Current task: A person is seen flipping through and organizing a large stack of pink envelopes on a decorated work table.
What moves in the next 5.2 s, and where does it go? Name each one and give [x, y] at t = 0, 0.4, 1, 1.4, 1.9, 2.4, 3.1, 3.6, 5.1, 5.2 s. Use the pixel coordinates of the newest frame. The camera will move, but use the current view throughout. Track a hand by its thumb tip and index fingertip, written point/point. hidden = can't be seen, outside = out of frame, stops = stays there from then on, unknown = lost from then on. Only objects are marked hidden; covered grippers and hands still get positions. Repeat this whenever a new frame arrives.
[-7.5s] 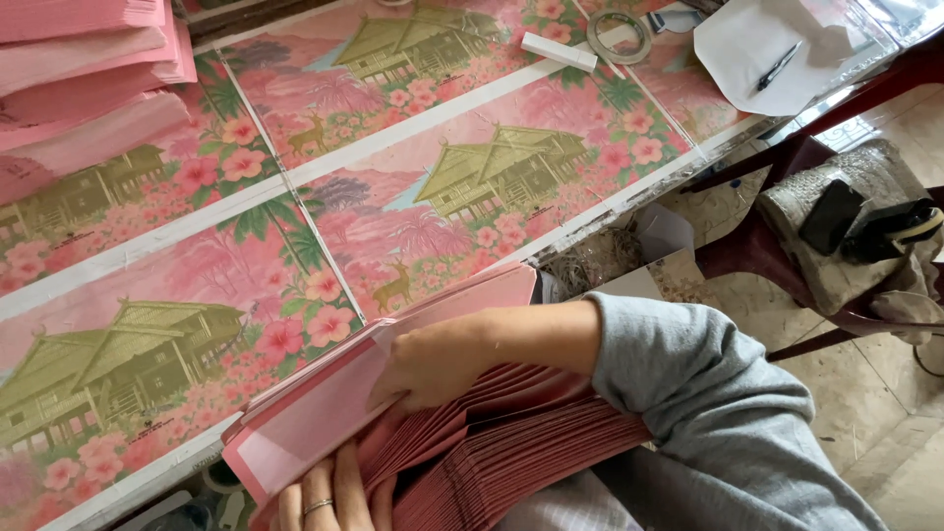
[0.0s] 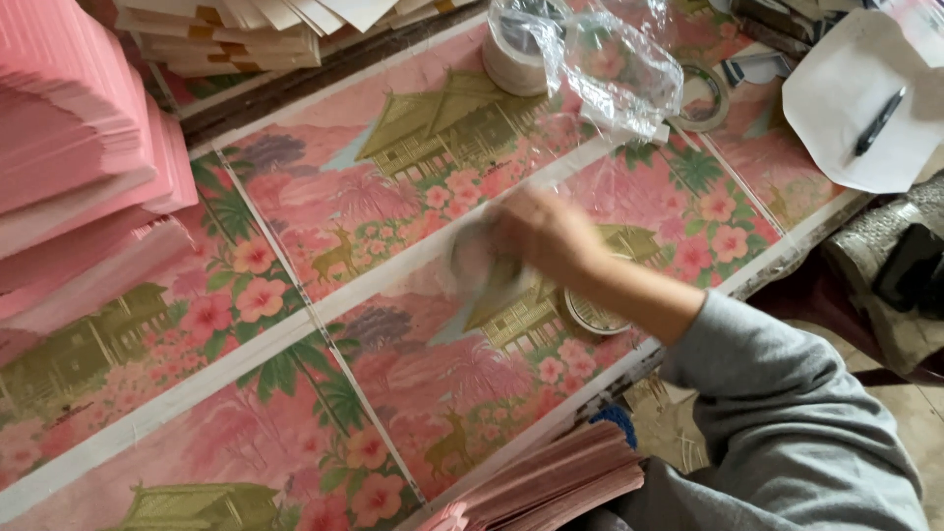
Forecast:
thick white tape roll: [487, 258] [507, 191] stops
thin, nearly used tape roll: [597, 302] [607, 265] [620, 243] stops
right hand: [512, 228]/[498, 220] [608, 270]/[585, 272] outside outside outside outside outside outside outside outside

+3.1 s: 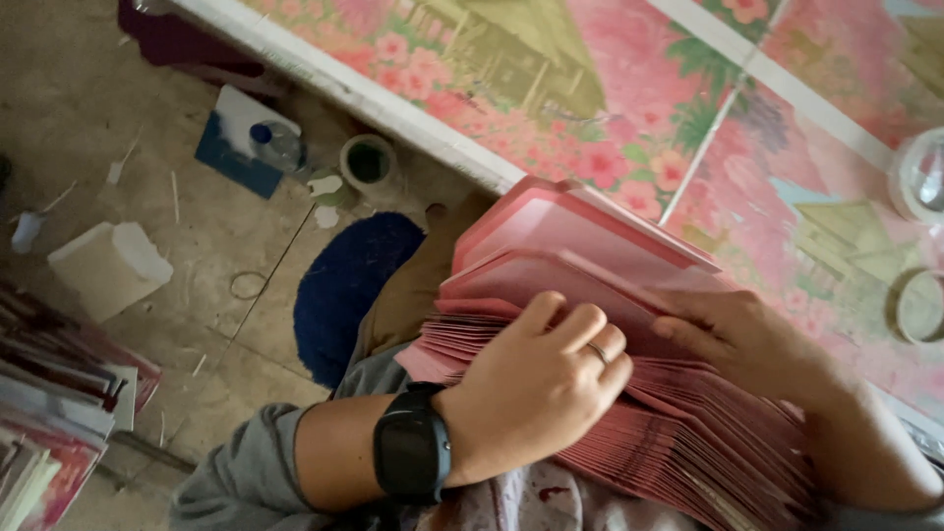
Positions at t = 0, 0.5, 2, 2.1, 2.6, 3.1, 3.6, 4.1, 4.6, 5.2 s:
stack of pink envelopes: [619, 361] [609, 357] [663, 372] [653, 369] [618, 359] [623, 361] [645, 366] [663, 371] [667, 369] [668, 365]
left hand: [616, 368]/[604, 372] [602, 339]/[600, 307] [635, 374]/[620, 335] [641, 375]/[612, 361] [619, 356]/[597, 360] [620, 361]/[602, 360] [643, 390]/[617, 367] [648, 385]/[641, 316] [635, 387]/[637, 295] [636, 384]/[628, 307]
right hand: [654, 324]/[625, 289] [651, 338]/[618, 306] [678, 282]/[648, 267] [662, 300]/[647, 272] [666, 324]/[642, 301] [655, 324]/[622, 280] [652, 328]/[628, 288] [689, 319]/[639, 290] [686, 330]/[630, 295] [686, 323]/[631, 298]

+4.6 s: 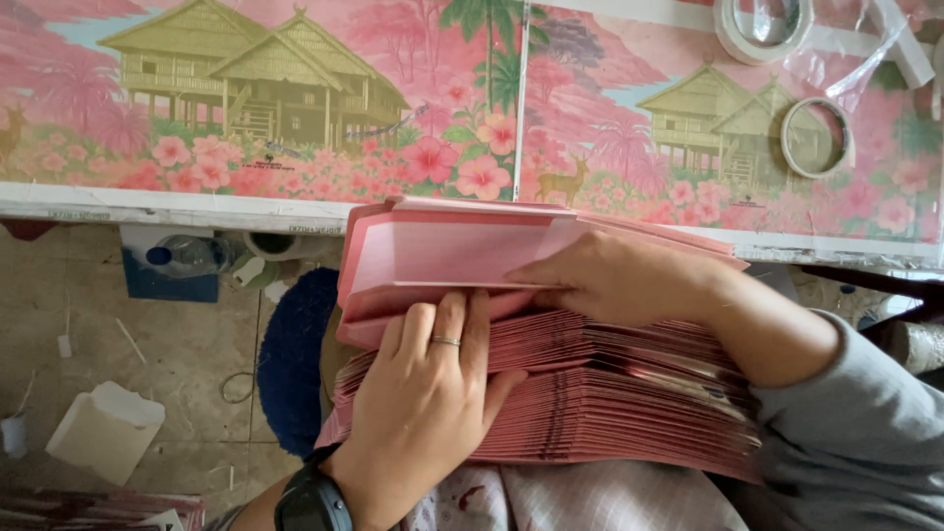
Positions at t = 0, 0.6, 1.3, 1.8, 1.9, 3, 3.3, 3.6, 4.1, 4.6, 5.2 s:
stack of pink envelopes: [546, 339] [538, 339] [544, 342] [545, 343] [547, 342] [551, 345] [552, 348] [547, 342] [546, 342] [537, 342] [530, 364]
left hand: [522, 371]/[479, 288] [521, 368]/[478, 302] [521, 374]/[487, 350] [522, 375]/[484, 333] [523, 375]/[487, 337] [522, 370]/[472, 284] [530, 380]/[484, 341] [527, 379]/[485, 344] [524, 380]/[478, 318] [506, 383]/[469, 309] [483, 397]/[457, 313]
right hand: [557, 289]/[491, 281] [529, 296]/[488, 286] [523, 293]/[498, 278] [518, 283]/[500, 263] [541, 271]/[509, 258] [520, 288]/[481, 276] [531, 274]/[508, 261] [521, 276]/[507, 261] [519, 291]/[495, 279] unknown

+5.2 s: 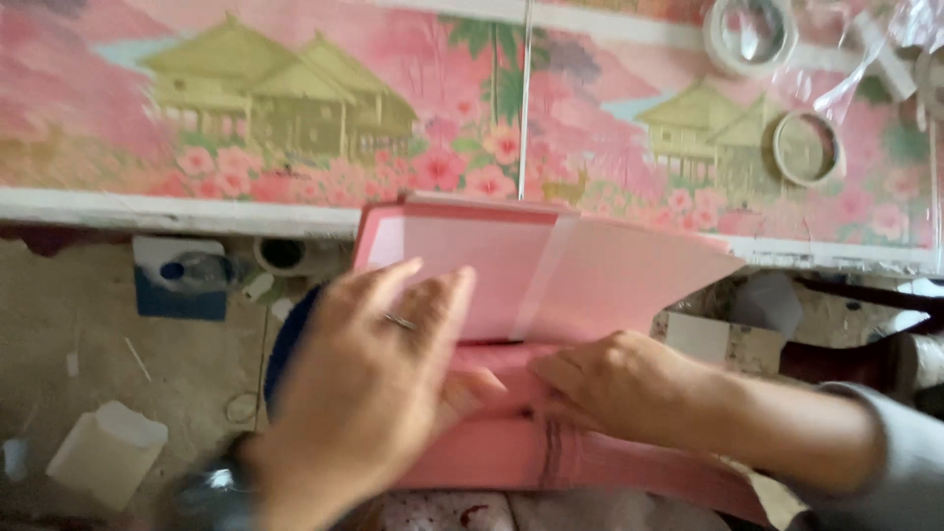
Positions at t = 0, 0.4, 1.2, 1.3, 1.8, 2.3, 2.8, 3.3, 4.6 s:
stack of pink envelopes: [538, 354] [532, 360] [561, 376] [567, 385] [547, 372] [551, 358] [567, 352] [579, 357] [531, 343]
left hand: [494, 384]/[467, 304] [515, 409]/[483, 374] [452, 299]/[478, 275] [465, 303]/[476, 285] [481, 307]/[473, 263] [463, 298]/[477, 271] [472, 307]/[479, 309] [468, 292]/[482, 268] [462, 302]/[471, 279]
right hand: [548, 380]/[550, 373] [511, 264]/[484, 217] [538, 279]/[488, 263] [519, 286]/[490, 274] [555, 261]/[527, 263] [548, 260]/[500, 259] [530, 248]/[498, 240] [555, 267]/[499, 262] [543, 270]/[479, 261]

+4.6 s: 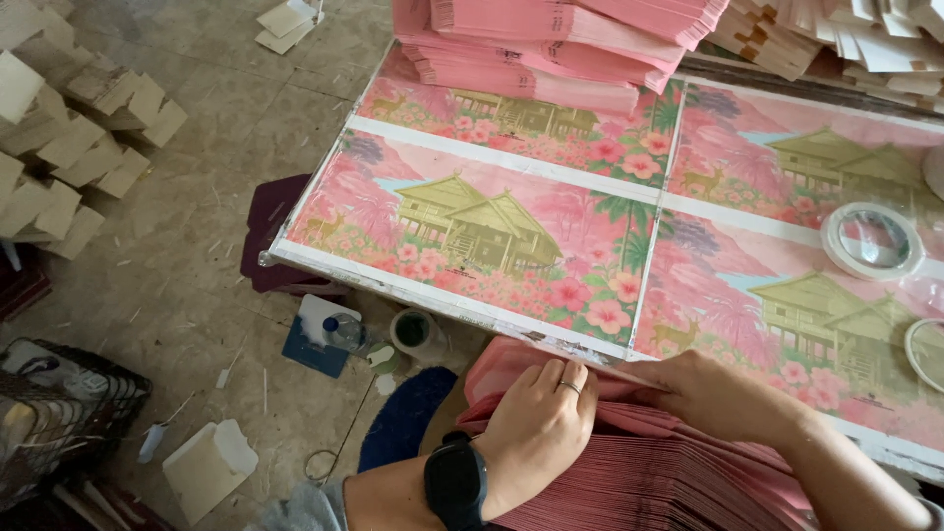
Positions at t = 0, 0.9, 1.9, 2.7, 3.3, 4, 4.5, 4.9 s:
stack of pink envelopes: [627, 450] [633, 473] [636, 473] [638, 478] [634, 470] stops
left hand: [577, 394]/[586, 378] [579, 402]/[595, 373] [581, 397]/[597, 373] [584, 412]/[593, 397] [606, 431]/[591, 415] [607, 427]/[597, 375] [589, 405]/[589, 378] [611, 436]/[591, 404]
right hand: [646, 392]/[591, 372] [646, 389]/[604, 369] [647, 378]/[626, 371] [636, 383]/[609, 365] [632, 376]/[619, 357] [644, 389]/[604, 372] [646, 392]/[599, 371] [636, 381]/[627, 373]

